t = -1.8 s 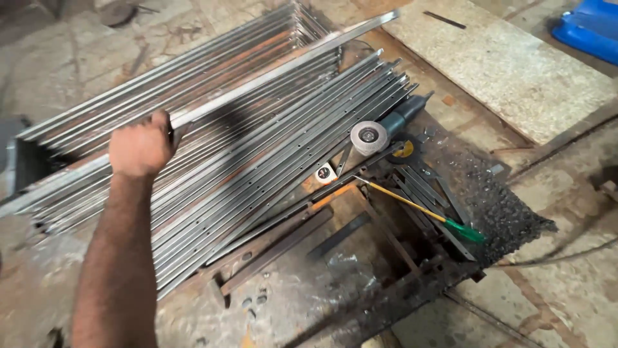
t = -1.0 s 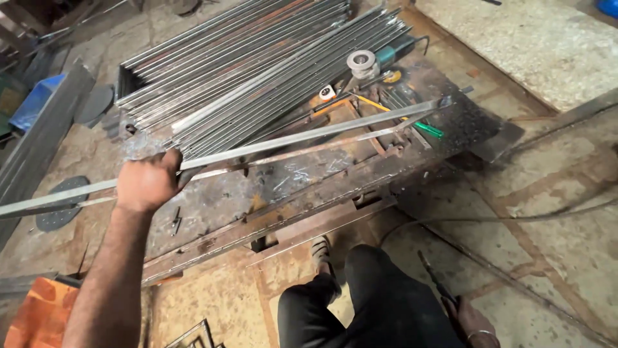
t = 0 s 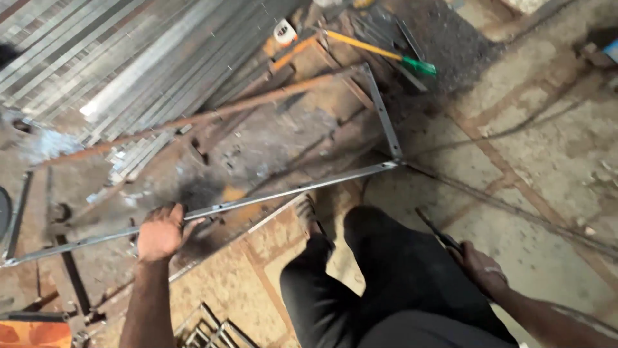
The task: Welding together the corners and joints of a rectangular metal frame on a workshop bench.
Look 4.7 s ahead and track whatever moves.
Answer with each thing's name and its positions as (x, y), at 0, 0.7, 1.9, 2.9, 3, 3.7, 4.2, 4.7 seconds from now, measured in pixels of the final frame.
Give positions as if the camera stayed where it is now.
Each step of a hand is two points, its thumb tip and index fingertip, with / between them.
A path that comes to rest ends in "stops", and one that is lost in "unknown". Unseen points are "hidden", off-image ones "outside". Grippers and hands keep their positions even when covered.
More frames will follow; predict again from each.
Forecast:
rectangular metal frame: (210, 210) (191, 229) (182, 216) stops
MIG welding torch: (444, 238) (416, 245) (389, 221) stops
left hand: (203, 221)/(181, 213) (230, 220)/(205, 206) (413, 240)/(399, 238) (409, 235)/(399, 231) (409, 234)/(398, 229) (409, 235)/(397, 231) (409, 237)/(395, 234) (409, 235)/(399, 230)
right hand: (452, 252)/(462, 252) (421, 256)/(435, 261) (406, 248)/(403, 242) (405, 245)/(399, 238) (405, 246)/(400, 237) (404, 246)/(399, 239) (404, 247)/(401, 243) (405, 247)/(401, 238)

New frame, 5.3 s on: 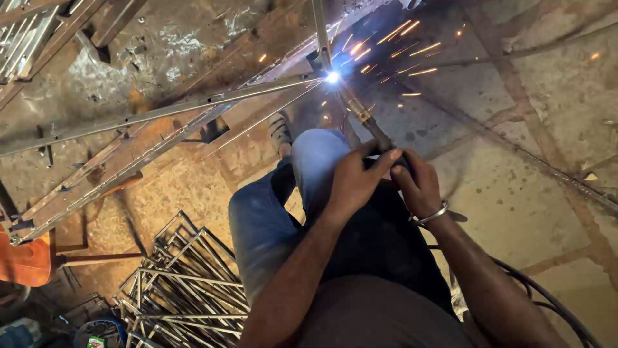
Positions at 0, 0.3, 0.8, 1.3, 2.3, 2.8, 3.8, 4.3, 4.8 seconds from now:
MIG welding torch: (380, 137) (380, 138) (385, 137) (427, 127) (355, 104) (358, 102) (346, 97) (359, 97) (355, 98)
left hand: (397, 152)/(392, 149) (397, 153)/(388, 148) (396, 156)/(390, 149) (184, 157)/(194, 149) (339, 230)/(332, 122) (335, 230)/(333, 123) (338, 226)/(323, 115) (330, 228)/(338, 120) (327, 229)/(325, 116)
right hand: (394, 165)/(391, 154) (394, 166)/(391, 155) (395, 165)/(393, 156) (433, 152)/(427, 152) (379, 122)/(435, 139) (383, 121)/(443, 133) (362, 119)/(422, 130) (385, 115)/(452, 134) (383, 120)/(438, 125)

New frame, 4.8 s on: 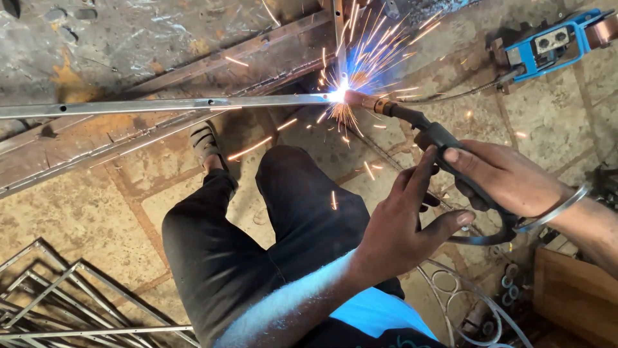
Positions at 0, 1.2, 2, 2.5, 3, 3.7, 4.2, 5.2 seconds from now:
rectangular metal frame: (112, 106) (112, 106) (112, 106) (112, 106) (112, 106) (73, 124) (89, 68) (69, 63)
MIG welding torch: (434, 137) (435, 145) (426, 145) (423, 158) (392, 183) (384, 193) (387, 127) (399, 73)
left hand: (470, 223)/(426, 146) (445, 232)/(422, 149) (457, 241)/(426, 162) (414, 230)/(403, 171) (237, 58)/(210, 47) outside outside outside
right hand: (446, 155)/(448, 164) (445, 163)/(457, 182) (437, 162)/(445, 175) (434, 173)/(428, 193) (399, 192)/(398, 209) (390, 206)/(388, 215) (392, 150)/(380, 154) (405, 100)/(381, 95)

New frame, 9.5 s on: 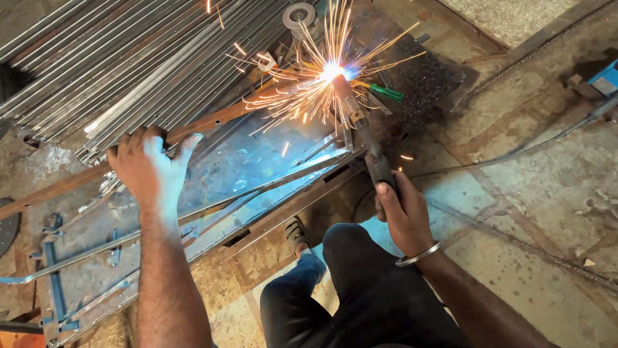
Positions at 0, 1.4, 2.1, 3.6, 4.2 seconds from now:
rectangular metal frame: (193, 215) (199, 211) (202, 179) (196, 158) (201, 151)
MIG welding torch: (377, 160) (395, 167) (453, 180) (436, 201) (433, 206)
left hand: (201, 138)/(165, 146) (206, 146)/(169, 155) (195, 135)/(163, 139) (205, 183)/(193, 178) (208, 183)/(195, 178)
right hand: (381, 183)/(375, 181) (400, 189)/(396, 181) (455, 197)/(448, 203) (454, 218)/(443, 228) (451, 222)/(439, 238)

